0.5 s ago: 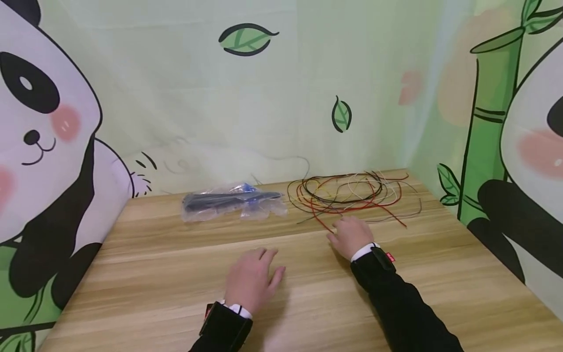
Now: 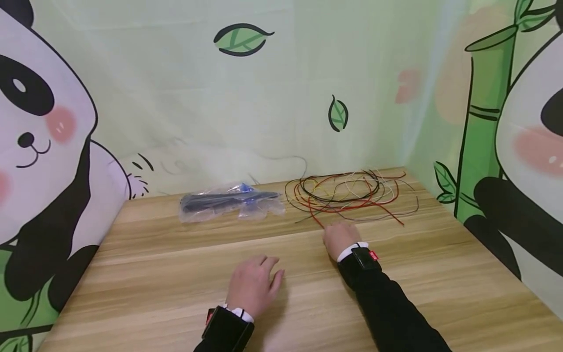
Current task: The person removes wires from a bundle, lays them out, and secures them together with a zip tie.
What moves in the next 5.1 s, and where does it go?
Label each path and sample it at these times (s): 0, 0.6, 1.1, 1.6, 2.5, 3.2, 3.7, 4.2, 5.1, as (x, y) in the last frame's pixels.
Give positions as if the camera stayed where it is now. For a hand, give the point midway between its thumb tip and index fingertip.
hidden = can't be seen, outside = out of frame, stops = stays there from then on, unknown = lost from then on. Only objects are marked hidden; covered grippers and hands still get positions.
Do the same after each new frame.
long red wire: (334, 178) (336, 178) (337, 177) (337, 177) (309, 197) (280, 219) (254, 236) (239, 255) (275, 233)
left hand: (278, 259) (275, 260) (275, 260) (275, 259) (271, 253) (256, 257) (245, 254) (231, 249) (218, 240)
right hand: (322, 232) (321, 232) (315, 231) (321, 229) (282, 249) (296, 246) (320, 235) (341, 229) (373, 215)

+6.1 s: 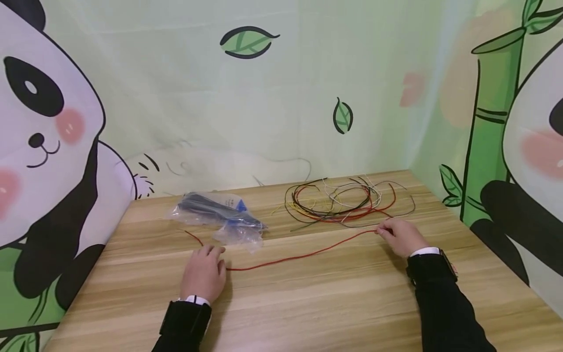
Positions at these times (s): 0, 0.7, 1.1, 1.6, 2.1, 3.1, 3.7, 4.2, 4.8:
long red wire: (281, 260) (280, 270) stops
thin gray wire: (413, 200) (413, 200) (413, 200) (413, 200) (413, 200) (400, 204) (384, 222) (341, 244) (317, 257)
left hand: (225, 251) (234, 270) (235, 270) (234, 263) (233, 258) (234, 257) (242, 255) (283, 255) (271, 255)
right hand: (366, 226) (359, 242) (357, 244) (367, 229) (365, 221) (351, 222) (330, 228) (302, 249) (300, 252)

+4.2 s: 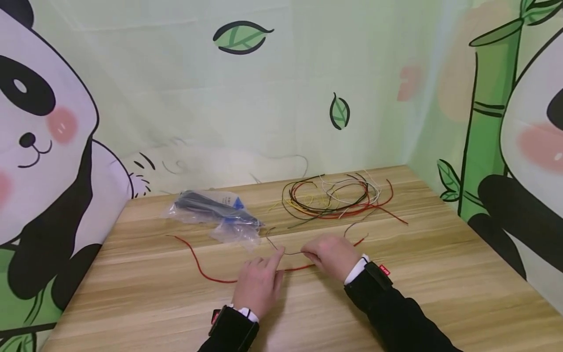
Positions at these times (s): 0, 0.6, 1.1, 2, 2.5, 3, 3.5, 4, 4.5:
thin gray wire: (334, 242) (311, 255) (296, 240) (283, 247) (276, 256) (279, 267) stops
left hand: (280, 252) (268, 253) (243, 243) (211, 241) (198, 255) (208, 274) (207, 273) stops
right hand: (299, 246) (297, 250) (322, 234) (358, 219) (356, 235) (353, 241) (355, 243) (361, 240) (357, 238)

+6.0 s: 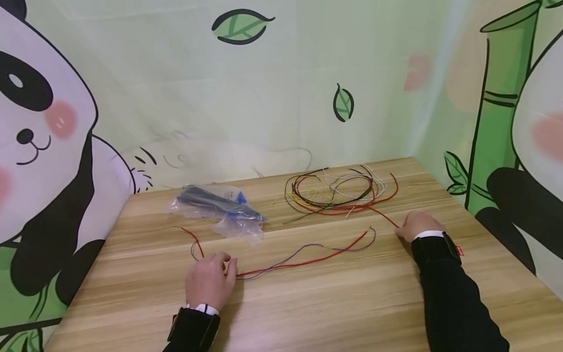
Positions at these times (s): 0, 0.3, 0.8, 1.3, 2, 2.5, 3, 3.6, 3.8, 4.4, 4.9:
short red wire: (359, 206) (360, 207) (365, 201) (371, 188) (352, 169) (275, 225) (282, 235) (291, 251) (291, 252) (294, 261) (294, 260)
left hand: (232, 253) (233, 253) (233, 253) (233, 254) (234, 253) (248, 246) (248, 252) (251, 258) (253, 257) (257, 261) (258, 262)
right hand: (389, 230) (392, 228) (392, 211) (399, 198) (386, 189) (309, 225) (313, 227) (326, 235) (327, 237) (329, 240) (328, 241)

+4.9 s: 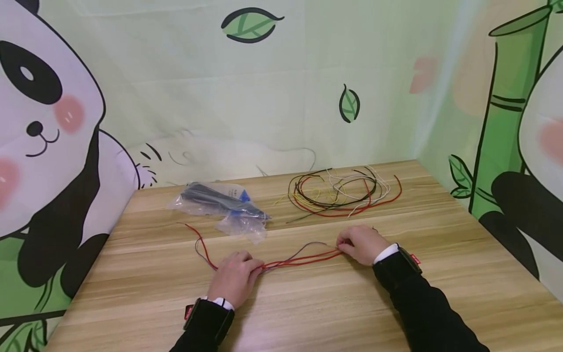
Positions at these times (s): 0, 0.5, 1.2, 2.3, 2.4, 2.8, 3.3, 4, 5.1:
thin white wire: (369, 190) (369, 190) (369, 190) (369, 190) (369, 190) (369, 190) (367, 189) (361, 185) (317, 202)
left hand: (261, 260) (262, 259) (261, 258) (254, 250) stops
right hand: (332, 241) (332, 236) (329, 238) (364, 213) (364, 211) (342, 210) (338, 211) (338, 209) (313, 209)

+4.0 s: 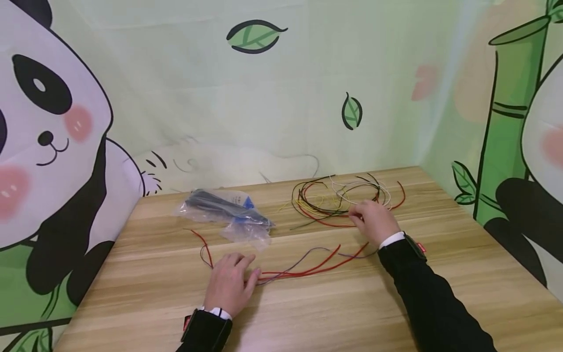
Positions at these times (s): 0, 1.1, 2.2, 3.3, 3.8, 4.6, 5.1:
thin white wire: (364, 191) (321, 208) (278, 253) (277, 261) (277, 262) (284, 255) (282, 250)
left hand: (256, 256) (257, 256) (244, 245) (260, 253) (268, 258) (266, 263) (255, 259)
right hand: (341, 215) (316, 215) (321, 219) (275, 251) (281, 256) (302, 237) (327, 226)

